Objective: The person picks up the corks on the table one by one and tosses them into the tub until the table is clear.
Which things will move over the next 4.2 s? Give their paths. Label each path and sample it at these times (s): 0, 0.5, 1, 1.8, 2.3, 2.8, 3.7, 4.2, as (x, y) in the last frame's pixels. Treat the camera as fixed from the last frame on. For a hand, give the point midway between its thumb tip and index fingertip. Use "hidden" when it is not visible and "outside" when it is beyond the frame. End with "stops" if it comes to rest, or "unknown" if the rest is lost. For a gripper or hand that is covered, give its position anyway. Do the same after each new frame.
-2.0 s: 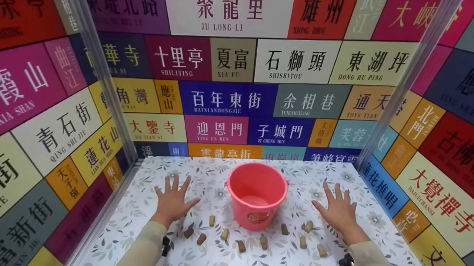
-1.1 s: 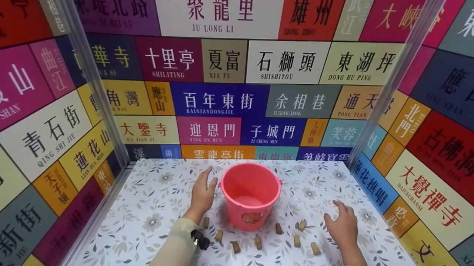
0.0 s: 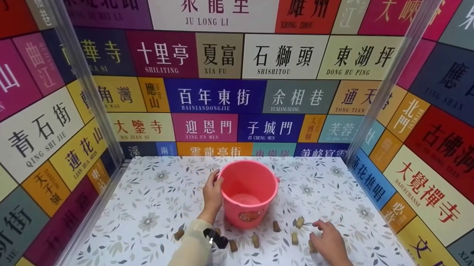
tan cork: (312, 247) (312, 247) hidden hidden hidden hidden (313, 224) (308, 214)
right hand: (316, 227) (312, 232) (311, 236) (312, 239) (313, 240) (313, 238) (312, 222) (306, 211)

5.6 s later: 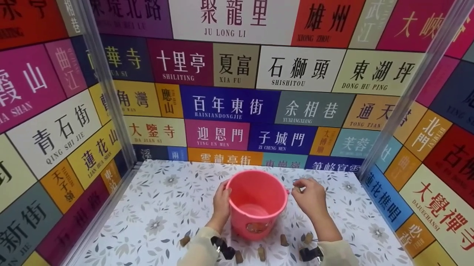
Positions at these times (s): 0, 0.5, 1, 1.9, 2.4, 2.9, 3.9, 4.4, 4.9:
tan cork: (302, 189) (286, 186) (277, 182) (267, 180) (266, 181) hidden hidden hidden hidden
right hand: (299, 183) (284, 180) (275, 177) (266, 174) (265, 177) (268, 178) (286, 180) (295, 185) (308, 189)

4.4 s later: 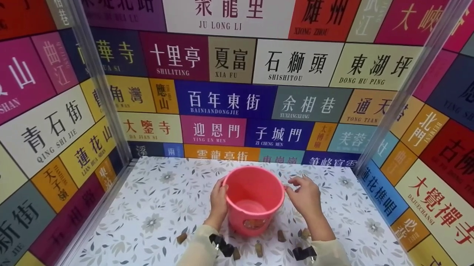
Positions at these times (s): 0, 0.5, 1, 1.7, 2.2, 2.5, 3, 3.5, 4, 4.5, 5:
right hand: (292, 181) (305, 184) (310, 192) (308, 208) (303, 220) (303, 225) (303, 233) (299, 237) (300, 242) stops

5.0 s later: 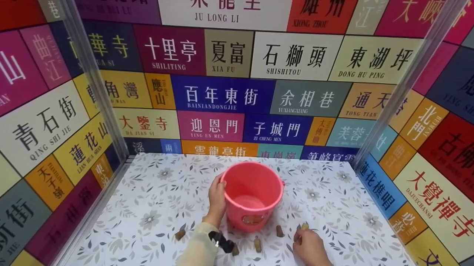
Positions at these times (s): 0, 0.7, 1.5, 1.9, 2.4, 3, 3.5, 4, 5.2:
tan cork: (299, 241) (302, 237) (304, 219) (302, 207) (299, 200) (298, 190) (296, 184) (292, 178) (268, 173)
right hand: (300, 240) (302, 236) (302, 218) (299, 204) (296, 196) (295, 185) (293, 177) (289, 172) (266, 168)

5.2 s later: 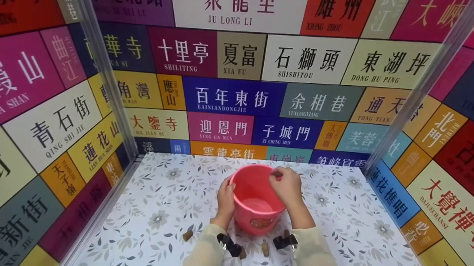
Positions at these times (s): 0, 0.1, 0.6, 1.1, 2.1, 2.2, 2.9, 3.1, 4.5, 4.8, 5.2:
right hand: (276, 171) (274, 171) (269, 173) (268, 173) (276, 176) (278, 177) (293, 178) (298, 180) (315, 193) (315, 198) (316, 203)

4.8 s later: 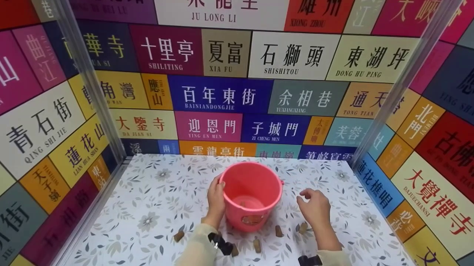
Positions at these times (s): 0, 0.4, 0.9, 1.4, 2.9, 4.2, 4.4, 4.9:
right hand: (304, 192) (305, 197) (306, 202) (306, 208) (306, 218) stops

